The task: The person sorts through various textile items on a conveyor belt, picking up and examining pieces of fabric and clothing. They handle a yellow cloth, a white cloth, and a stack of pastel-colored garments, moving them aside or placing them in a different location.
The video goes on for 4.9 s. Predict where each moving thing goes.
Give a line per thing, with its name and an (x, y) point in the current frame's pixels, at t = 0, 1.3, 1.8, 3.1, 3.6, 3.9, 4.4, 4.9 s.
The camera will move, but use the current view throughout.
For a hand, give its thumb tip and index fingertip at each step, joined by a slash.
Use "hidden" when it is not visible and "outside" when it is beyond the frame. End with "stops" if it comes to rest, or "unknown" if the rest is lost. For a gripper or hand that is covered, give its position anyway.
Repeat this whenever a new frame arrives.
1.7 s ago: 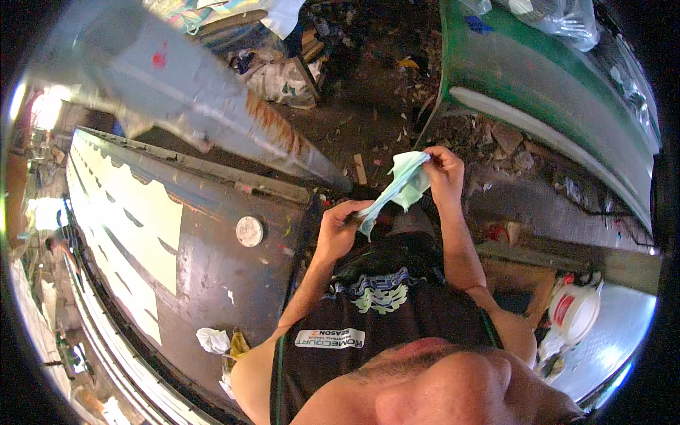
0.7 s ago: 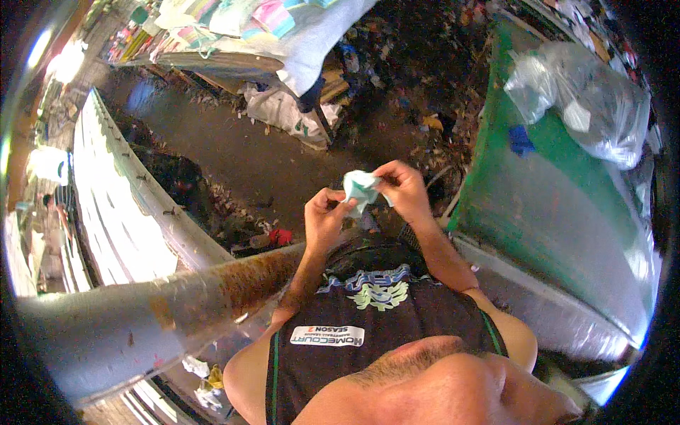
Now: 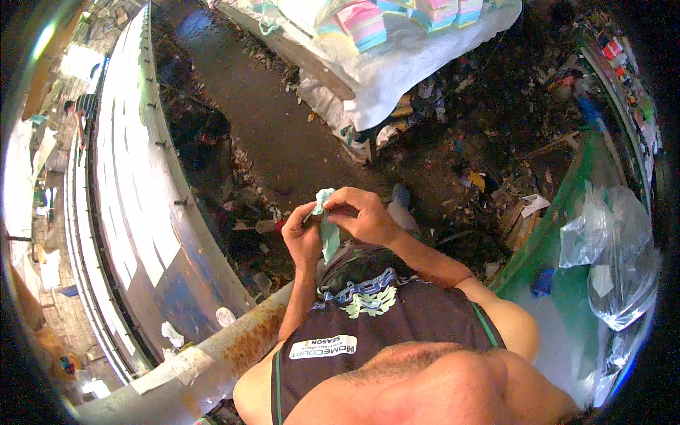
small mint-green cloth scrap: (327, 218) (323, 133) (227, 134) (200, 43) (205, 27) (189, 28) (193, 9) outside
left hand: (318, 214)/(317, 205) (330, 131)/(327, 127) (229, 137)/(233, 137) (199, 43)/(210, 47) (204, 26)/(203, 32) (190, 25)/(196, 30) (193, 7)/(197, 11) outside
right hand: (331, 220)/(323, 202) (319, 119)/(320, 112) (217, 126)/(217, 119) (209, 42)/(199, 37) (209, 30)/(207, 25) (192, 28)/(192, 22) (193, 6)/(195, 5) outside

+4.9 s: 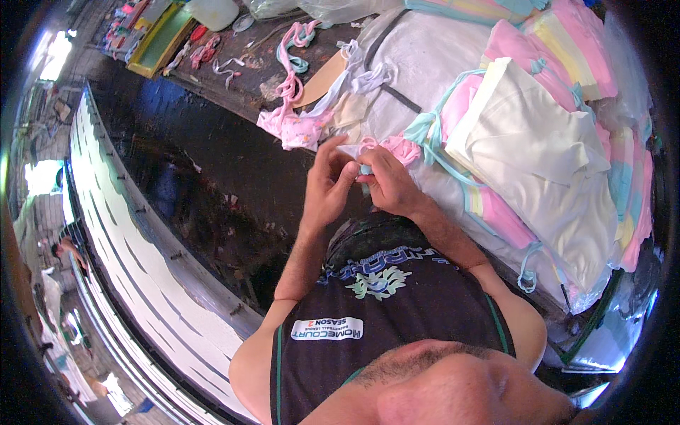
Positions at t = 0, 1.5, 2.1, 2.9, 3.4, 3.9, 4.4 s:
small mint-green cloth scrap: (365, 170) (350, 100) (360, 117) (436, 209) (453, 219) (422, 221) (402, 211)
left hand: (350, 161)/(348, 144) (331, 76)/(378, 80) (363, 130)/(374, 95) (426, 214)/(447, 191) (439, 239)/(459, 210) (418, 240)/(445, 225) (395, 220)/(416, 201)
right hand: (361, 177)/(359, 161) (339, 106)/(350, 94) (366, 134)/(365, 116) (449, 197)/(442, 198) (469, 223)/(457, 210) (417, 239)/(421, 232) (404, 224)/(410, 210)

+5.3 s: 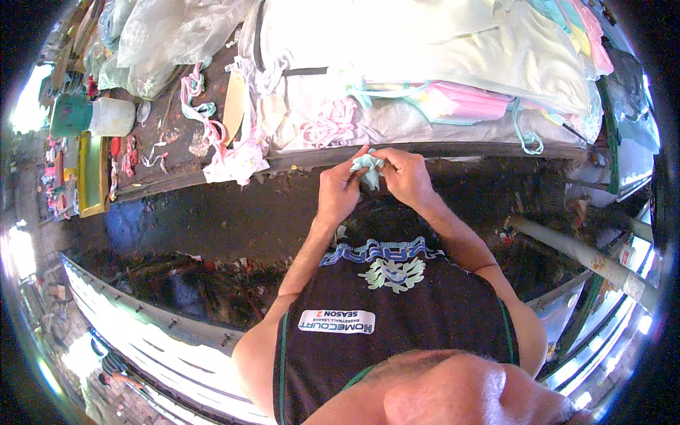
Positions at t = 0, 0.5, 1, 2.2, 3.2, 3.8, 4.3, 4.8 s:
small mint-green cloth scrap: (368, 169) (416, 153) (437, 157) (409, 133) (413, 138) (397, 146) (379, 152) (363, 141)
left hand: (360, 172)/(367, 149) (431, 151)/(422, 143) (468, 155)/(459, 129) (430, 128)/(428, 112) (417, 122)/(440, 129) (396, 115)/(399, 156) (364, 119)/(363, 138) (364, 148)/(372, 128)
right hand: (381, 165)/(374, 154) (442, 148)/(442, 140) (460, 142)/(456, 146) (440, 157)/(438, 142) (422, 151)/(437, 135) (417, 137)/(413, 137) (400, 139)/(402, 141) (376, 124)/(379, 128)

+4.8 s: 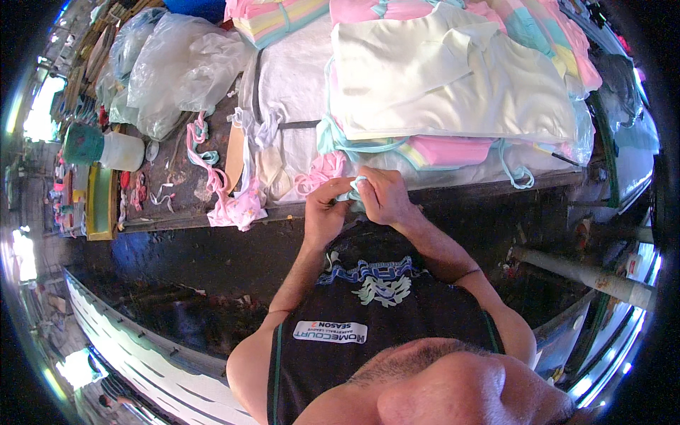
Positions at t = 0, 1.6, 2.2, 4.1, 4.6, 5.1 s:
small mint-green cloth scrap: (354, 191) (348, 167) (348, 167) (348, 167) hidden hidden
stack of cream-white fabric pieces: (441, 83) (441, 83) (441, 83) (394, 37) (427, 130) (422, 140)
left hand: (351, 201)/(357, 183) (475, 159)/(487, 153) (555, 133)/(563, 118) (343, 94)/(333, 71) (334, 108)/(307, 89) (288, 96)/(310, 92)
right hand: (359, 182)/(363, 184) (496, 178)/(496, 172) (562, 154)/(564, 147) unknown

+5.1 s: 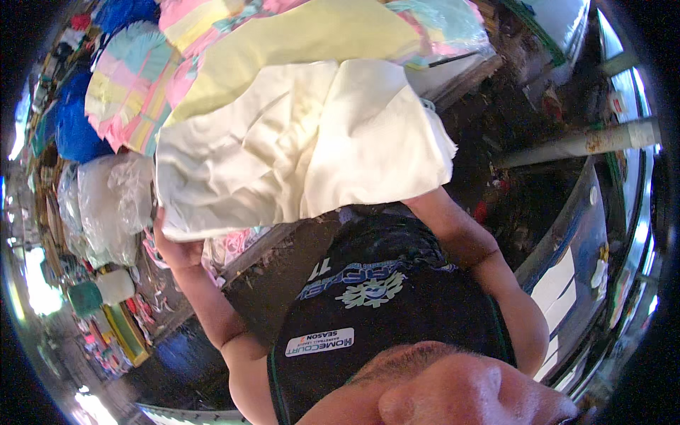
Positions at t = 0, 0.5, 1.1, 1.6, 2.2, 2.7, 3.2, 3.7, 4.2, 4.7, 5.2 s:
stack of cream-white fabric pieces: (303, 143) (278, 182) (507, 124) (541, 97) (567, 53) (595, 84) (617, 134) (622, 191) (621, 238) (618, 278) (611, 311)
left hand: (157, 210)/(172, 191) (250, 207)/(228, 190) (520, 127)/(508, 97) (554, 90)/(546, 80) (580, 52)/(570, 43) (602, 80)/(598, 76) (628, 123)/(627, 123) (637, 179)/(634, 180) (635, 232)/(633, 232) (631, 277)/(630, 277) (622, 308)/(621, 308)
right hand: (434, 124)/(384, 96) (445, 177)/(424, 133) (572, 140)/(567, 129) (572, 92)/(574, 89) (592, 55)/(593, 50) (615, 92)/(618, 92) (631, 144)/(631, 146) (632, 216)/(630, 211) (631, 255)/(628, 253) (625, 291)/(622, 291) (614, 324)/(613, 323)

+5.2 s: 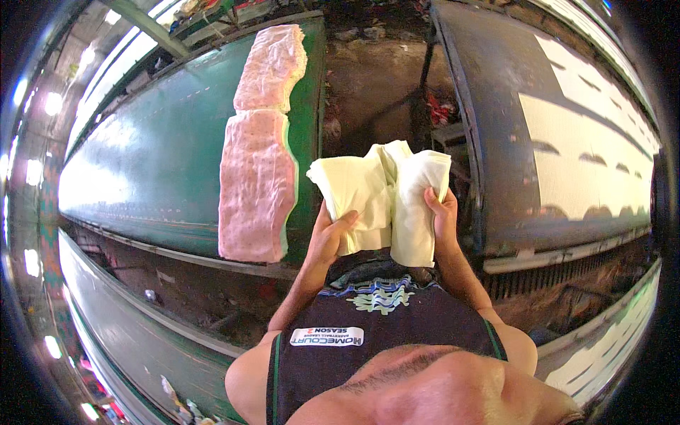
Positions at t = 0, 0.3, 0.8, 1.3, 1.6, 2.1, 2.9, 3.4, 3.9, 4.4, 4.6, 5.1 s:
stack of cream-white fabric pieces: (384, 200) (387, 116) (364, 19) outside outside outside outside (224, 4) (177, 22) (155, 40) (146, 47) (136, 54)
left hand: (354, 215)/(345, 190) (366, 122)/(357, 110) (349, 26)/(340, 24) outside outside outside/(286, 5) outside (225, 7)/(223, 7) (181, 26)/(178, 31) (160, 40)/(159, 45) (150, 47)/(149, 52) (136, 55)/(136, 59)
right hand: (425, 189)/(421, 183) (421, 103)/(418, 102) (388, 13)/(387, 14) outside outside outside outside outside/(224, 2) (179, 13)/(177, 16) (153, 34)/(151, 38) (144, 41)/(144, 45) (136, 49)/(137, 53)

